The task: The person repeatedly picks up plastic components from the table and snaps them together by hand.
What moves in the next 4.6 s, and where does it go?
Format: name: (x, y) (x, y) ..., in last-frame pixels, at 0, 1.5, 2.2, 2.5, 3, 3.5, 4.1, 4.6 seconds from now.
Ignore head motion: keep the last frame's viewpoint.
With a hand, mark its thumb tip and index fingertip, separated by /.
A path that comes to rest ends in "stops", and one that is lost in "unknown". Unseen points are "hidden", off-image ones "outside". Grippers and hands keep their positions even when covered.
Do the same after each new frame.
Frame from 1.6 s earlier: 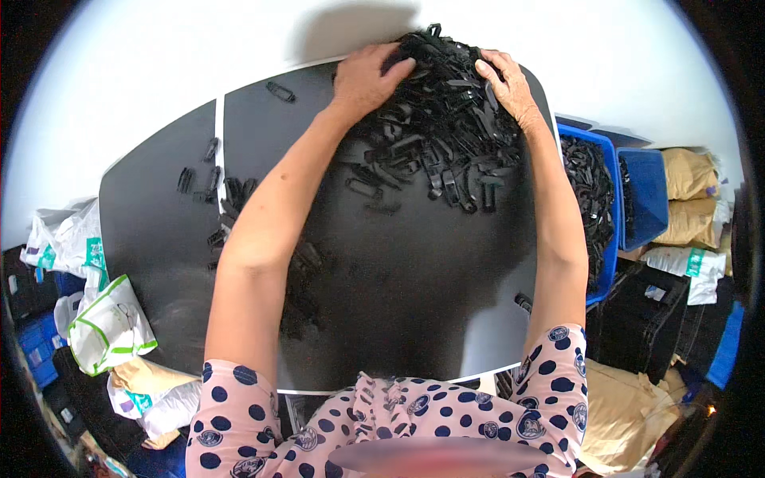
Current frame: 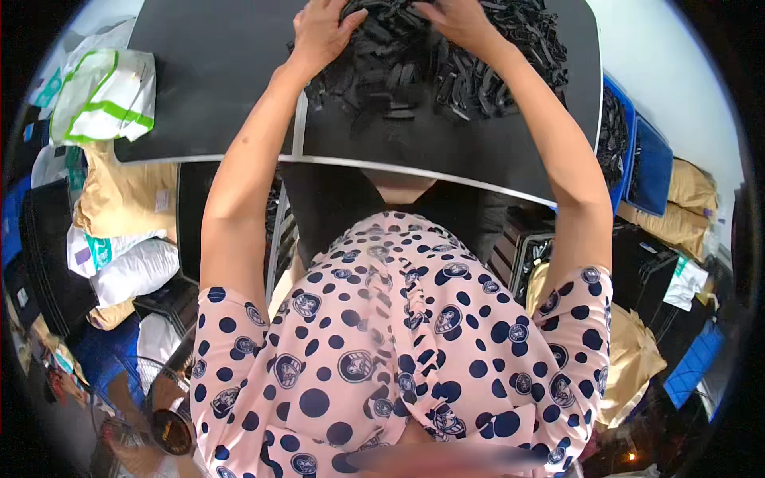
pile of black plastic parts: (442, 54) (432, 17) stops
black plastic clip: hidden (420, 161) (418, 191) (423, 202) (436, 194) (427, 189) hidden hidden
left hand: (363, 13)/outside (414, 170)/(423, 140) (411, 195)/(415, 182) (415, 208)/(421, 195) (427, 209)/(430, 196) (414, 188)/(433, 178) (361, 100)/(365, 97) (358, 73)/(346, 63)
right hand: (416, 4)/outside (447, 167)/(448, 156) (439, 194)/(440, 185) (440, 205)/(439, 200) (443, 188)/(434, 187) (449, 176)/(400, 183) (481, 98)/(483, 81) (516, 69)/(509, 51)

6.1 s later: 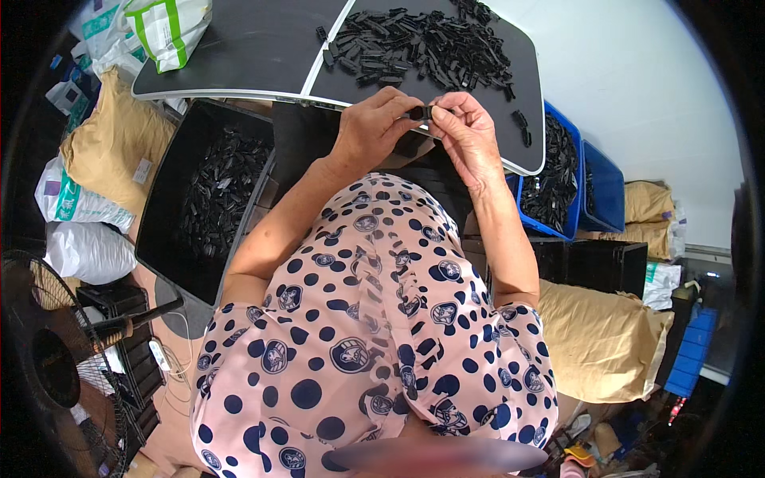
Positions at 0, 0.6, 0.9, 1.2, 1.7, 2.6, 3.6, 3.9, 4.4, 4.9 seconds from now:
black plastic clip: (421, 114) (419, 133) (396, 122) hidden hidden hidden hidden hidden hidden hidden
black plastic clip: hidden hidden hidden hidden hidden (399, 99) (414, 125) (421, 137) (426, 151) (417, 127)
black plastic clip lever: hidden hidden hidden hidden hidden (436, 95) (424, 127) hidden hidden hidden
left hand: (412, 122)/(417, 104) (411, 140)/(411, 127) (385, 115)/(395, 107) (310, 110)/(309, 103) (363, 82)/(360, 70) (405, 110)/(404, 95) (410, 133)/(413, 117) (415, 144)/(417, 130) (423, 160)/(424, 149) (411, 119)/(422, 122)
right hand: (438, 110)/(442, 104) (425, 128)/(411, 129) (408, 117)/(382, 129) (393, 110)/(390, 108) (445, 81)/(448, 74) (444, 87)/(430, 80) (430, 128)/(428, 127) (429, 141)/(429, 145) (431, 152)/(431, 159) (429, 123)/(404, 134)

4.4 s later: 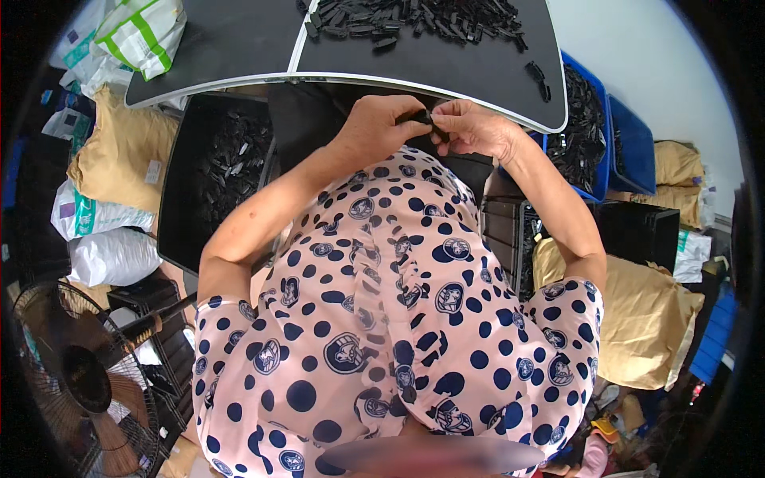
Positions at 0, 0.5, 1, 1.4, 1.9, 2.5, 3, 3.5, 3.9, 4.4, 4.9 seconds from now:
black plastic clip: (424, 119) (408, 93) hidden hidden hidden hidden hidden hidden hidden hidden hidden
black plastic clip: hidden hidden hidden (390, 50) (363, 47) (402, 56) (409, 74) (414, 107) (374, 91) hidden hidden
black plastic clip lever: hidden hidden hidden hidden (423, 17) (414, 51) (420, 73) hidden hidden hidden hidden
left hand: (421, 130)/(422, 117) (400, 85)/(415, 87) (369, 46)/(367, 41) (387, 49)/(382, 41) (363, 34)/(369, 26) (406, 69)/(400, 51) (405, 83)/(405, 66) (408, 114)/(410, 99) (367, 89)/(379, 78) (259, 106)/(245, 95) (396, 33)/(391, 23)
right hand: (430, 119)/(432, 128) (422, 88)/(395, 103) (426, 37)/(422, 25) (430, 24)/(428, 15) (419, 19)/(418, 8) (426, 47)/(427, 38) (430, 70)/(428, 65) (420, 102)/(418, 105) (386, 87)/(368, 110) (431, 35)/(443, 34) (428, 25)/(438, 20)

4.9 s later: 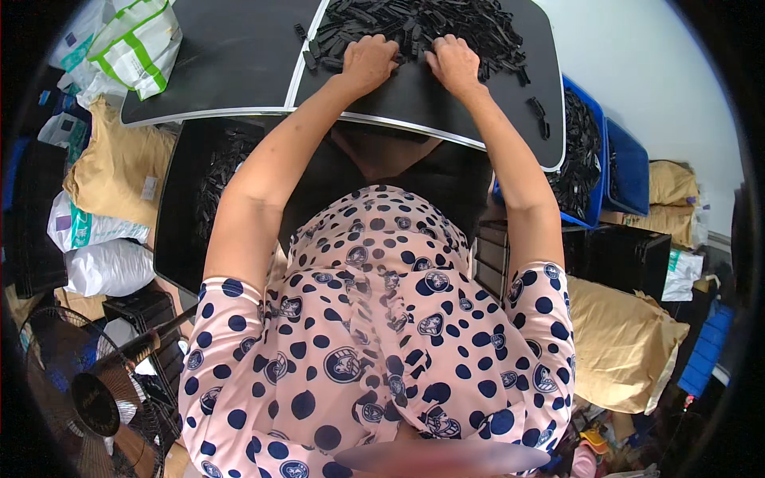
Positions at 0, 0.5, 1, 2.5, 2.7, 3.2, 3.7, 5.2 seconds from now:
black plastic clip: hidden (387, 85) (397, 109) (397, 110) hidden hidden hidden hidden
black plastic clip lever: hidden (413, 86) (407, 109) hidden hidden hidden hidden hidden
black plastic clip: hidden hidden hidden hidden (383, 70) (394, 72) (381, 73) (395, 130)
black plastic clip lever: hidden hidden hidden hidden hidden (458, 51) (454, 45) (407, 130)
left hand: (397, 61)/(393, 51) (381, 92)/(389, 77) (392, 120)/(394, 99) (394, 109)/(405, 107) (366, 72)/(366, 69) (388, 74)/(393, 66) (384, 77)/(390, 65) (395, 137)/(395, 124)
right hand: (430, 53)/(440, 48) (423, 86)/(420, 77) (416, 103)/(413, 98) (405, 112)/(388, 123) (442, 62)/(452, 60) (455, 50)/(454, 49) (458, 46)/(449, 37) (410, 130)/(414, 131)

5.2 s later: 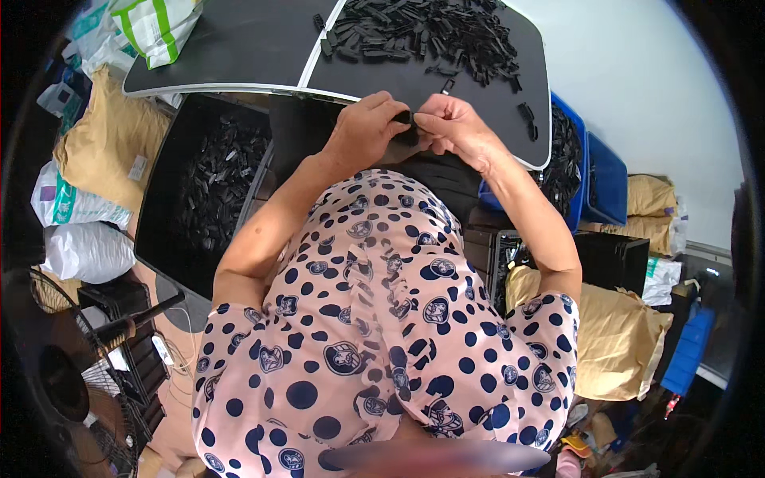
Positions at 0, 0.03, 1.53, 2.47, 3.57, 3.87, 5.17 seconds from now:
black plastic clip lever: (447, 86) (447, 86) (449, 88) (414, 88) hidden hidden hidden
black plastic clip: hidden hidden hidden (349, 75) (390, 127) (392, 126) hidden
left hand: (402, 124)/(404, 112) (403, 127)/(405, 114) (276, 77)/(283, 63) (354, 76)/(359, 65) (385, 139)/(391, 127) (382, 140)/(374, 131) (346, 57)/(345, 52)
right hand: (417, 119)/(420, 121) (417, 118)/(418, 121) (450, 95)/(446, 95) (417, 83)/(418, 75) (396, 124)/(406, 125) (399, 128)/(398, 123) (447, 69)/(440, 57)

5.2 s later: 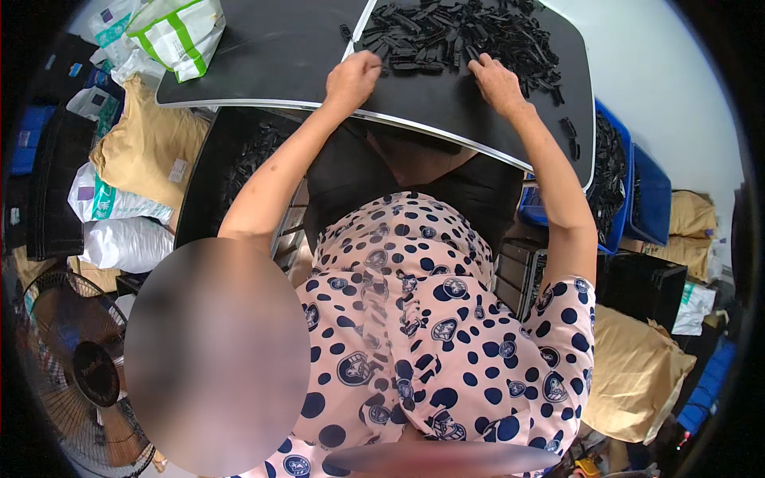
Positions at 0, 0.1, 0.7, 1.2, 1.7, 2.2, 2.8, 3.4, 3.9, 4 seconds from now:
black plastic clip: hidden hidden (402, 80) (431, 108) (431, 125) (424, 148) (404, 145) (261, 145) hidden hidden
black plastic clip lever: hidden hidden (445, 82) (446, 112) (450, 126) (436, 150) hidden hidden hidden hidden
left hand: (374, 69)/(373, 64) (395, 65)/(392, 56) (402, 78)/(411, 69) (426, 125)/(431, 101) (422, 137)/(429, 116) (418, 152)/(418, 138) (393, 141)/(401, 132) (273, 137)/(265, 129) (368, 70)/(368, 58) (366, 70)/(366, 59)
right hand: (481, 77)/(472, 65) (480, 73)/(475, 65) (452, 87)/(444, 80) (455, 107)/(448, 104) (461, 118)/(450, 116) (438, 145)/(440, 148) (411, 132)/(388, 151) (416, 108)/(420, 94) (496, 82)/(490, 70) (492, 82)/(489, 72)

